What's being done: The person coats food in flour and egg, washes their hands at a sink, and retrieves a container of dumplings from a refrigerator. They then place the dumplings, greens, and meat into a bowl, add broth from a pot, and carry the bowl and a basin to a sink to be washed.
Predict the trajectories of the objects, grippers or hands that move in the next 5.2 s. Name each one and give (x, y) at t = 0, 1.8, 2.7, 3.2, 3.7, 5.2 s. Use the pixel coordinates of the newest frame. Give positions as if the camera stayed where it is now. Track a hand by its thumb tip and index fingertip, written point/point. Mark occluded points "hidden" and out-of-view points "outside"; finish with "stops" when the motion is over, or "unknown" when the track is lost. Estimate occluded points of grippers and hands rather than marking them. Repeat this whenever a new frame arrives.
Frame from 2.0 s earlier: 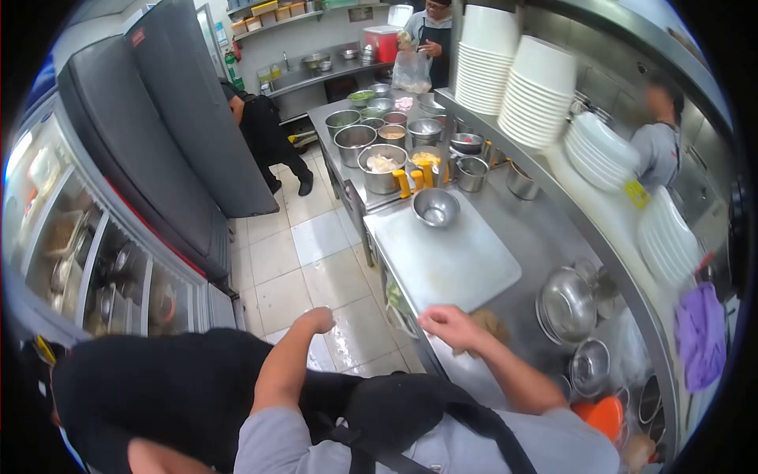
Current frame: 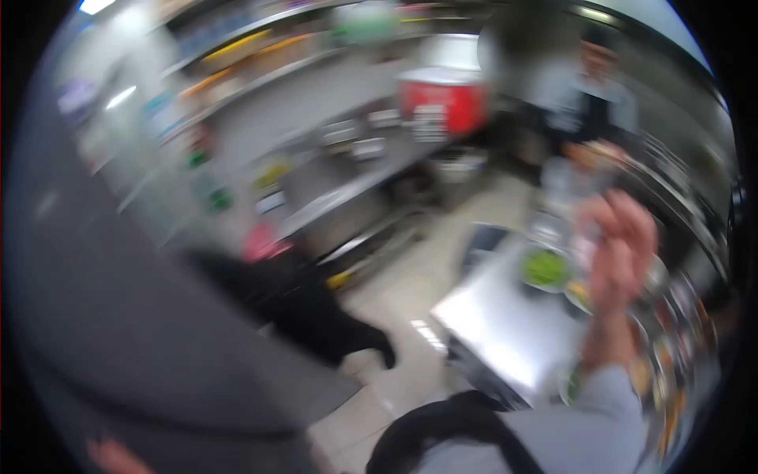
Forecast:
clear plastic container: hidden outside (246, 466) (259, 407) (440, 347) (461, 321)
translucent plastic lid: hidden outside (242, 461) (265, 404) (450, 339) (494, 339)
block of frozen dumplings: hidden hidden (240, 464) (257, 404) (438, 341) (413, 248)

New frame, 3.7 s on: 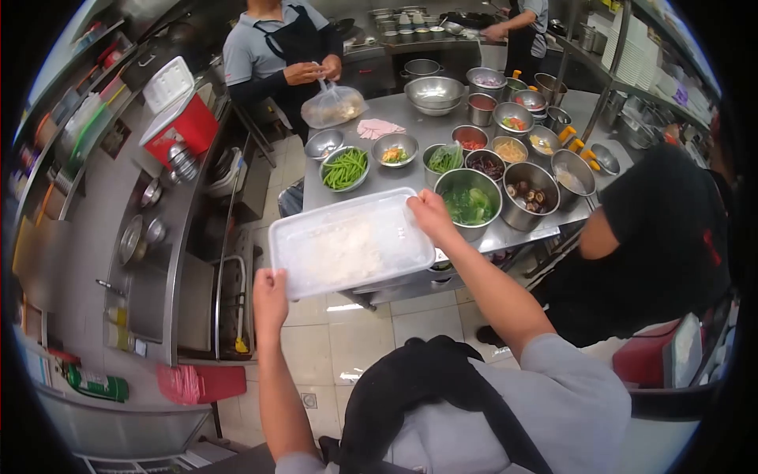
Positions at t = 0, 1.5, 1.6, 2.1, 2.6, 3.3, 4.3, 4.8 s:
clear plastic container: (352, 246) (341, 214) stops
translucent plastic lid: (352, 241) (373, 209) (364, 213) (350, 206) stops
block of frozen dumplings: (346, 246) (260, 224) (258, 225) (333, 205) (354, 187) (355, 196) (373, 200) (377, 191)
left hand: (283, 274)/(281, 281) (249, 232)/(255, 222) (245, 235)/(253, 225) (315, 203)/(325, 196) (334, 177)/(343, 186) (332, 178)/(345, 182) (340, 171)/(358, 180) (333, 192)/(344, 200)
right hand: (407, 203)/(415, 209) (372, 242)/(368, 223) (366, 251)/(368, 234) (344, 206)/(343, 198) (363, 189)/(363, 185) (365, 205)/(368, 196) (379, 189)/(374, 185) (379, 182)/(376, 172)

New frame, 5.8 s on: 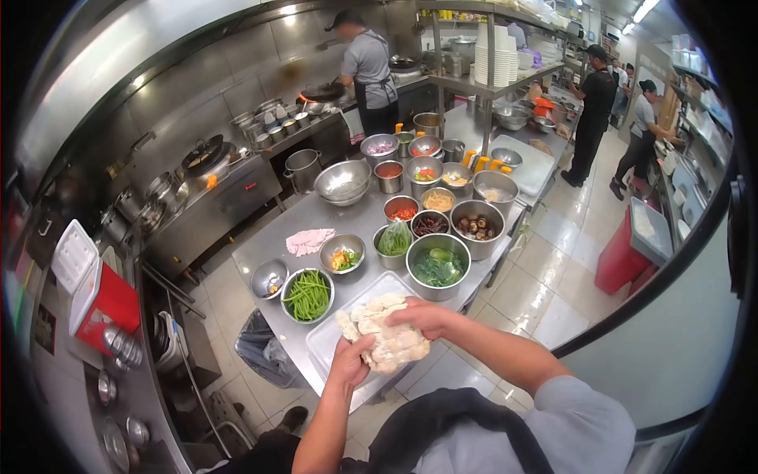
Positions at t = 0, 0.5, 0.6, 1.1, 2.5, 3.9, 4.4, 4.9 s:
clear plastic container: (355, 335) (355, 335) (355, 335) (355, 335) (394, 364) hidden hidden hidden
translucent plastic lid: (358, 322) (365, 326) (365, 327) (376, 282) (393, 358) hidden hidden hidden
block of frozen dumplings: (388, 332) (303, 386) (295, 390) (292, 384) (402, 353) hidden hidden hidden
strip of frozen dumplings: (348, 328) (264, 389) (255, 395) (253, 385) hidden outside (481, 394) (451, 375)
left hand: (367, 335)/(372, 320) (290, 391)/(286, 374) (282, 396)/(276, 379) (277, 387)/(268, 369) (331, 378)/(329, 368) outside (480, 396)/(478, 370) (311, 295)/(301, 292)
right hand: (389, 322)/(375, 314) (397, 279)/(396, 268) (400, 278)/(400, 268) (400, 235)/(409, 235) (447, 345)/(450, 343) unknown

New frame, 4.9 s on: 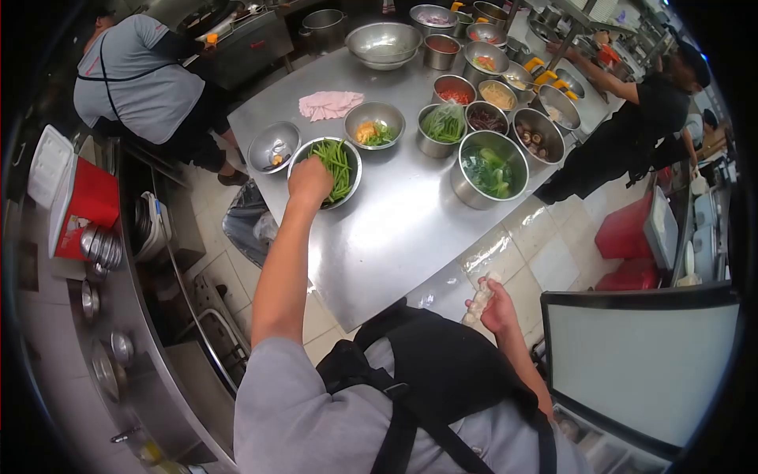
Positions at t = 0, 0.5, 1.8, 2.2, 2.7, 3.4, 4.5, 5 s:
grey refrigerator door: (640, 361) (640, 361) (640, 361) (640, 361) (640, 361) (690, 332) outside outside
strip of frozen dumplings: (478, 302) (482, 285) (493, 297) (548, 306) (594, 355) hidden (590, 317) (642, 255)
handful of green beans: hidden (301, 169) (330, 135) (530, 255) hidden hidden (599, 296) (648, 240)
left hand: (329, 173)/(315, 168) (310, 163)/(310, 170) (335, 149)/(333, 155) (532, 264)/(532, 267) (607, 345)/(601, 353) (679, 238)/(679, 247) (599, 314)/(595, 315) (648, 252)/(644, 257)
right hand: (491, 282)/(485, 278) (494, 265)/(487, 263) (505, 280)/(499, 278) (562, 289)/(555, 287) (609, 363)/(602, 349) (430, 435)/(418, 433) outside/(497, 473) (529, 451)/(525, 447)

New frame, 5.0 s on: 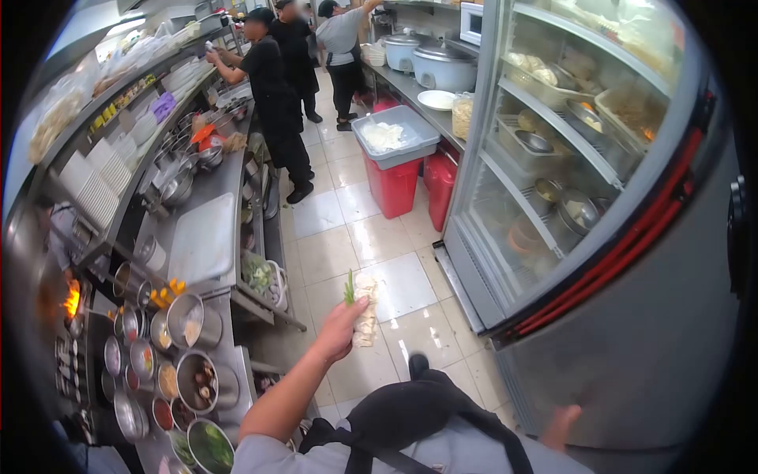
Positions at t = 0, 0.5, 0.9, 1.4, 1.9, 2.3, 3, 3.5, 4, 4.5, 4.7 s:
strip of frozen dumplings: (365, 312) (337, 180) (317, 131) (343, 88) (335, 81) (326, 79) (315, 76) (308, 75) (298, 63) (294, 54) (286, 52)
handful of green beans: (349, 290) (325, 175) (310, 124) (319, 87) (331, 78) (322, 72) (286, 77) (281, 72) (285, 59) (275, 45) (267, 46)
left hand: (363, 300)/(373, 299) (337, 174)/(340, 180) (313, 124)/(319, 128) (322, 86)/(322, 89) (333, 77)/(334, 79) (323, 73)/(324, 75) (287, 77)/(288, 79) (281, 72)/(282, 74) (284, 59)/(284, 61) (276, 45)/(276, 47) (268, 45)/(268, 46)
right hand: (576, 404)/(572, 401) (342, 172)/(336, 177) (320, 123)/(316, 127) (348, 84)/(345, 85) (338, 78)/(337, 79) (327, 76)/(325, 78) (328, 90)/(331, 91) (306, 76)/(308, 77) (296, 63)/(299, 64) (292, 54)/(293, 54) (285, 52)/(285, 52)

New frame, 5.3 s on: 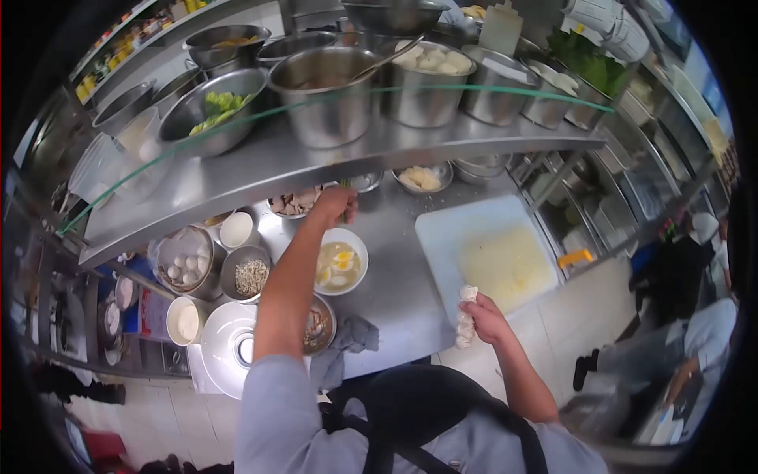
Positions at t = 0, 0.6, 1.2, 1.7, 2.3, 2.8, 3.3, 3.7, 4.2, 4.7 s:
strip of frozen dumplings: (465, 316) (470, 247) (425, 237) (389, 229) (526, 221) (581, 198) (586, 208) (596, 184) (554, 255) (400, 212)
handful of green beans: (346, 196) hidden hidden (402, 224) (530, 228) (581, 203) (582, 212) (592, 187) (494, 209) (395, 232)
small steel bowl: (362, 181) hidden hidden (385, 233) (509, 230) (562, 207) (569, 214) (582, 189) (543, 243) (403, 221)
white radish slices: hidden hidden hidden hidden hidden (591, 210) (594, 219) (605, 196) hidden hidden
bok choy stalk with leaves: hidden hidden hidden hidden hidden hidden (619, 75) (598, 56) (576, 219) (427, 202)
left hand: (354, 194)/(354, 200) (369, 184)/(362, 176) (390, 346)/(381, 337) (567, 122)/(570, 102) (574, 75)/(559, 60) (622, 101)/(608, 87) (622, 52)/(615, 45) (582, 38)/(580, 30) (579, 213)/(568, 207) outside
right hand: (463, 308)/(462, 304) (460, 237)/(456, 236) (364, 185)/(366, 184) (405, 251)/(404, 251) (544, 259)/(545, 254) (595, 241)/(599, 239) (596, 247)/(598, 244) (605, 224)/(608, 222) (570, 270)/(572, 266) (435, 245)/(436, 241)

